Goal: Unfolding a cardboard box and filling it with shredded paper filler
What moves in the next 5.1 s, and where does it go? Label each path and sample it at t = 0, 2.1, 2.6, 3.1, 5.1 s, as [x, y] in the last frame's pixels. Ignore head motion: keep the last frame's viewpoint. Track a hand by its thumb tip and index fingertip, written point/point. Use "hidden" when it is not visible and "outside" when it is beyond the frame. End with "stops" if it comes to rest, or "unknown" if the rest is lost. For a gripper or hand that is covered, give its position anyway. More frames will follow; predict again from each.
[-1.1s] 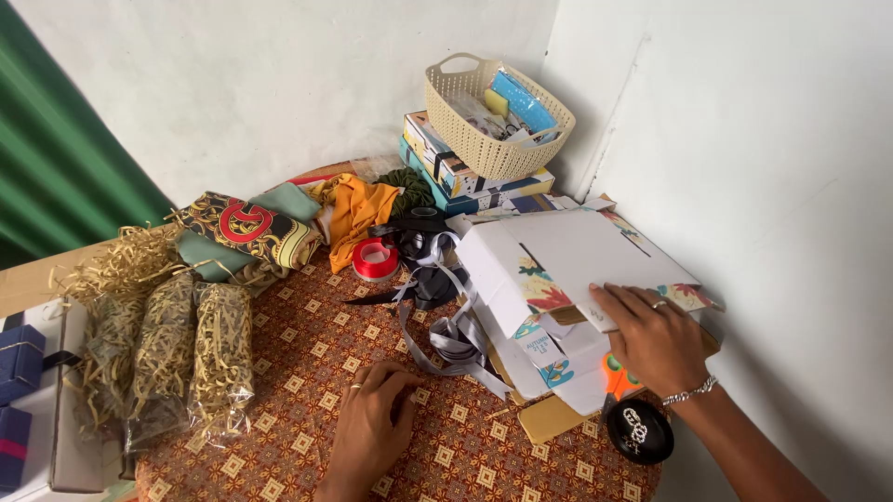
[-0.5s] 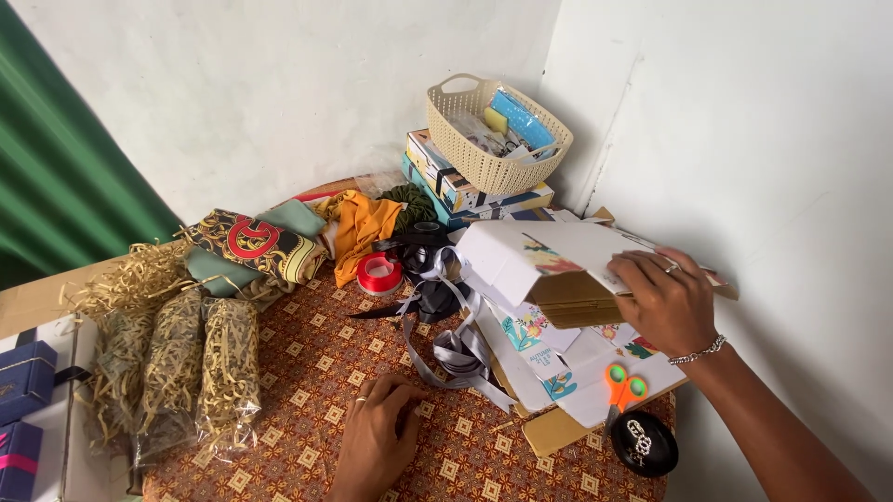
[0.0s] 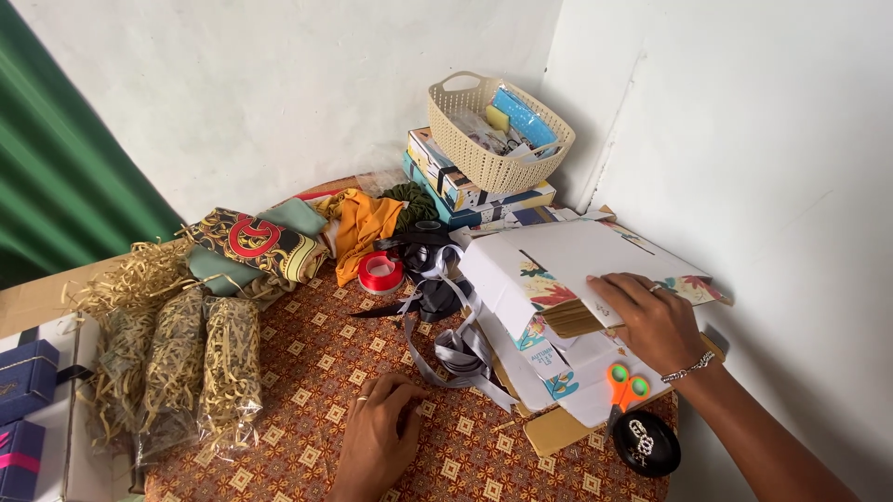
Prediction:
brown and white cardboard mailer box: [586, 275] [568, 214] [476, 277] [421, 313] [414, 368]
left hand: [417, 411]/[425, 396] [453, 437]/[448, 418] unknown
right hand: [632, 326]/[592, 280] [890, 8]/[843, 44] [685, 191]/[691, 177] [601, 287]/[603, 271] unknown

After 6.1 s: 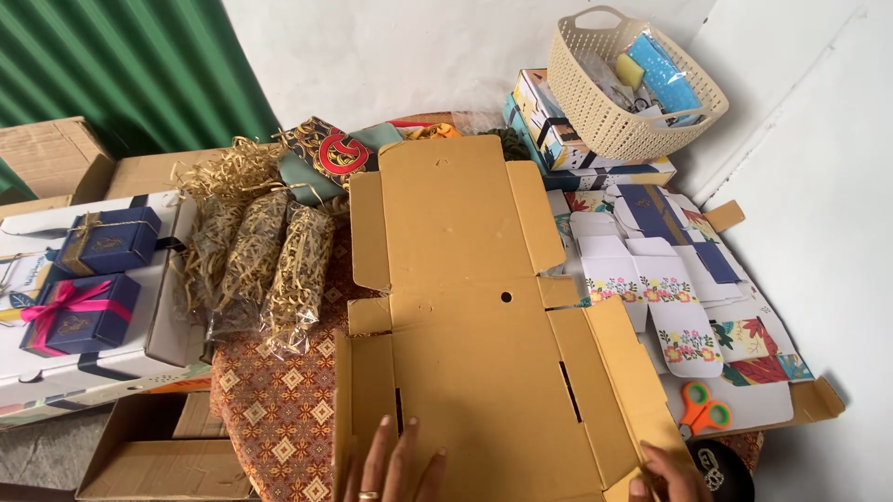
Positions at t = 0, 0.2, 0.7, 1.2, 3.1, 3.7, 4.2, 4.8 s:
left hand: [442, 472]/[443, 447] [418, 469]/[426, 438] [400, 466]/[424, 434] [392, 471]/[415, 434] unknown
right hand: [638, 477]/[645, 444] [643, 469]/[631, 436] [615, 457]/[621, 428] [585, 468]/[608, 420] unknown

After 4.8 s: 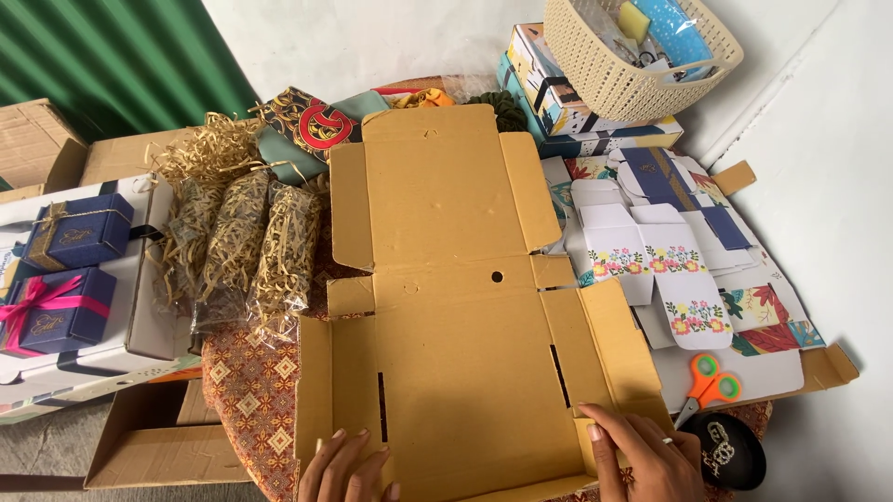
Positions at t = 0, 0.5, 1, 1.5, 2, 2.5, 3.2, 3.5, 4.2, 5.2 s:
left hand: [396, 480]/[384, 453] [427, 461]/[418, 425] [425, 461]/[425, 432] [427, 463]/[420, 432] [434, 467]/[420, 430] [413, 461]/[414, 438] [302, 321]/[299, 292] [338, 306]/[310, 274] [357, 319]/[360, 302] [331, 404]/[318, 351]
right hand: [602, 429]/[581, 407] [597, 430]/[576, 409] [580, 394]/[564, 366] [553, 307]/[565, 255] [549, 288]/[568, 246] [537, 295]/[552, 252] [536, 297]/[553, 258] [538, 294]/[555, 260] [553, 286]/[557, 296] [559, 314]/[565, 317]

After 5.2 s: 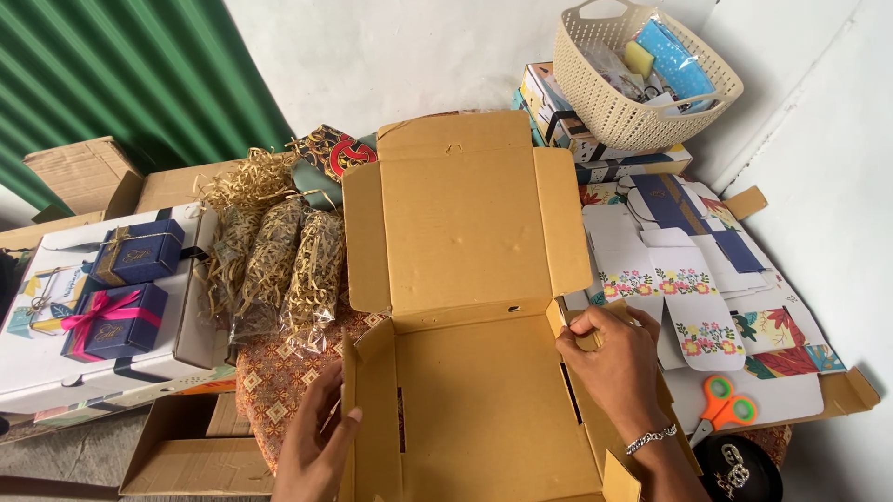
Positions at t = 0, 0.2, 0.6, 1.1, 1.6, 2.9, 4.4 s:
left hand: [356, 412]/[345, 363] [349, 417]/[340, 361] [359, 428]/[351, 363] [395, 421]/[381, 359] [415, 418]/[392, 353] [405, 414]/[382, 354] [401, 448]/[395, 370]
right hand: [571, 334]/[577, 336] [571, 334]/[577, 336] [569, 333]/[576, 338] [567, 335]/[574, 340] [579, 324]/[573, 298] [639, 462]/[634, 443] [524, 495]/[538, 500]

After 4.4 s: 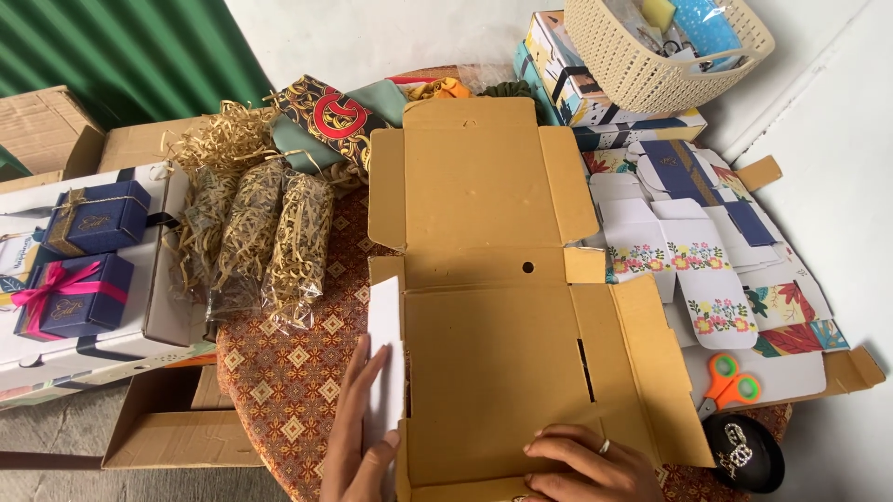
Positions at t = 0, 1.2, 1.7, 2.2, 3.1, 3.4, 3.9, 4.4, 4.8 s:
left hand: [395, 438]/[388, 352] [396, 292]/[383, 246] [403, 300]/[430, 263] [383, 290]/[410, 292] [415, 317]/[390, 283] [409, 321]/[382, 284] [417, 321]/[419, 292] [412, 352]/[404, 315] [404, 353]/[395, 304]
right hand: [525, 481]/[539, 485] [541, 438]/[542, 422] [543, 433]/[543, 420] stops

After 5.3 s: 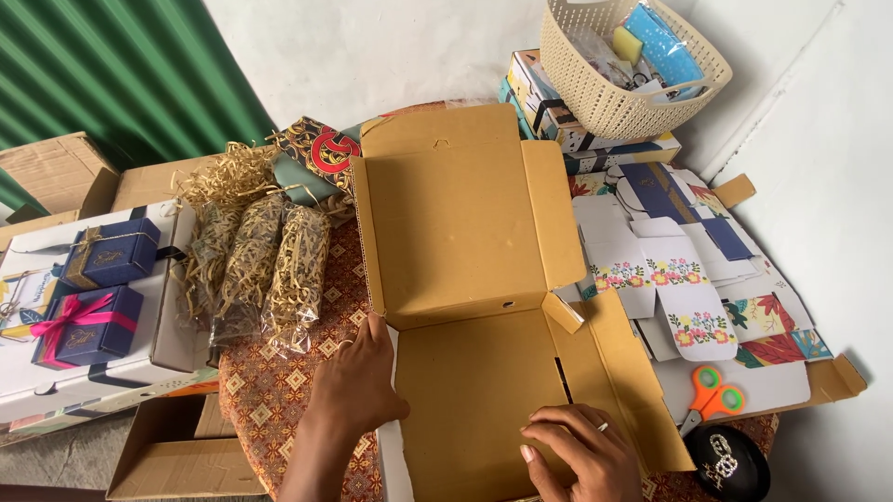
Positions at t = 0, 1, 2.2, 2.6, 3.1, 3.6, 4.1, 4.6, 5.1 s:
brown and white cardboard mailer box: [470, 319] [464, 320] [458, 321] stops
left hand: [394, 410]/[376, 330] [396, 448]/[402, 332] [573, 458]/[562, 438] [578, 463]/[573, 434] [583, 466]/[574, 433] [581, 470]/[561, 431] [545, 466]/[552, 461] [564, 467]/[578, 441] [572, 481]/[582, 460]
right hand: [528, 442]/[527, 436] [527, 439]/[527, 438] [566, 410]/[552, 389] [625, 383]/[643, 339] [613, 394]/[609, 336] [549, 420]/[551, 361] [547, 387]/[537, 344] [552, 379]/[555, 308] [563, 380]/[548, 307]

